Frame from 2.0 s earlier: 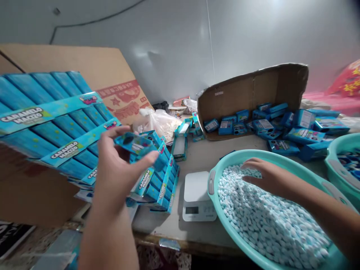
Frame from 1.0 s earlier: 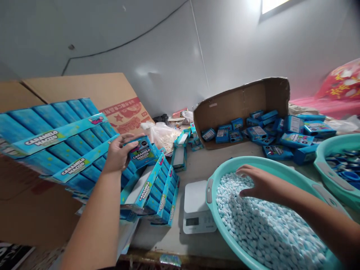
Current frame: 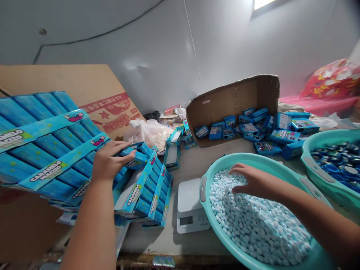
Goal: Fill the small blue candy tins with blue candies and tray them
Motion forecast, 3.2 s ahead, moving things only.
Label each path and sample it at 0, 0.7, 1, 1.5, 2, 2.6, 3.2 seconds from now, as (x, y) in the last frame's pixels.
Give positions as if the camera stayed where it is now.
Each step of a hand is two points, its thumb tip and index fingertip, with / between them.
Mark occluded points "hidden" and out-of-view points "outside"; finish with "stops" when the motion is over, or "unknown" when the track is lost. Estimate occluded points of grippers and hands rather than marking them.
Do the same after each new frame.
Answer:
small blue candy tin: (267, 148) (267, 148) (267, 148) (261, 145) (241, 173) (241, 188) (221, 173)
left hand: (135, 150)/(133, 143) (145, 149)/(126, 137) (149, 151)/(141, 140) unknown
right hand: (232, 190)/(227, 176) (233, 187)/(230, 176) (237, 178)/(234, 168) (259, 156)/(254, 143) (249, 169)/(237, 157) (236, 167)/(233, 179) (238, 169)/(235, 159)

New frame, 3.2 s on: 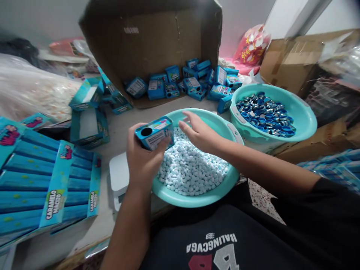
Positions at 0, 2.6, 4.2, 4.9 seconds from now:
small blue candy tin: (156, 134) (147, 135) (169, 143) (170, 144)
left hand: (171, 139)/(150, 126) (163, 135)/(150, 123) (179, 151)/(179, 137) (178, 151)/(178, 136)
right hand: (177, 126)/(176, 115) (179, 137)/(167, 149) unknown

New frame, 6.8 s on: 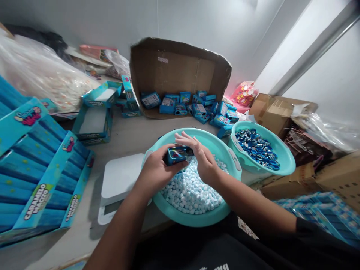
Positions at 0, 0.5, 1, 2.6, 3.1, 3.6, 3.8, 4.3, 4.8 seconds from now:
handful of pale blue candies: hidden hidden (203, 151) (197, 155) (196, 153) (200, 152) (199, 152) hidden hidden
left hand: (188, 163)/(183, 148) (183, 156)/(176, 144) (185, 160)/(182, 148) unknown
right hand: (194, 143)/(173, 142) (188, 203)/(190, 177) (198, 158)/(199, 157) (189, 165)/(190, 152) (189, 163)/(189, 149) (191, 161)/(190, 152) (191, 158)/(189, 150) (192, 160)/(187, 154) (194, 157)/(188, 156)

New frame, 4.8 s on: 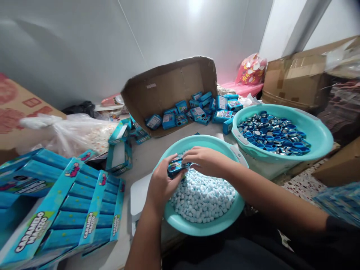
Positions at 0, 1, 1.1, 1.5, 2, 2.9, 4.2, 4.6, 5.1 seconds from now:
left hand: (184, 170)/(177, 156) (168, 164)/(153, 152) (171, 165)/(156, 151) (181, 171)/(171, 153) (184, 176)/(180, 164) (181, 173)/(182, 165) (185, 174)/(177, 157) (185, 174)/(177, 157) (185, 171)/(179, 162)
right hand: (191, 165)/(185, 167) (198, 173)/(191, 159) (199, 175)/(192, 162) (203, 194)/(196, 184) (193, 168)/(191, 167) (206, 194)/(203, 180) (190, 165)/(183, 164) (184, 165)/(180, 163) (171, 153)/(178, 152)

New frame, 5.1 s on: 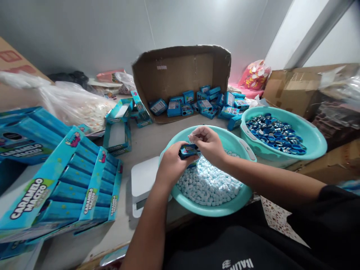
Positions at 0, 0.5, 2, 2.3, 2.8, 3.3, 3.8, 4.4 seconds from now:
small blue candy tin: (189, 151) (188, 151) (100, 156) (142, 172) (142, 172) (142, 172) (142, 172) (155, 171)
small blue candy tin: hidden hidden hidden hidden hidden hidden (186, 105) (196, 112)
left hand: (198, 155)/(192, 146) (194, 156)/(187, 146) (111, 154)/(82, 136) (147, 168)/(139, 165) unknown
right hand: (190, 135)/(194, 136) (202, 125)/(190, 135) (199, 168)/(198, 162) (205, 179)/(195, 169) (197, 112)/(201, 98) unknown

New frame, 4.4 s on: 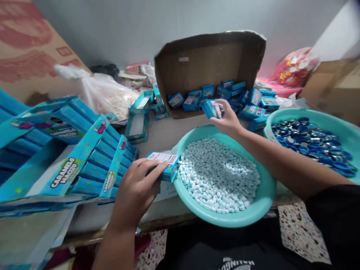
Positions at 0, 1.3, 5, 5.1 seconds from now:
small blue candy tin: (164, 166) hidden (149, 176) (151, 173)

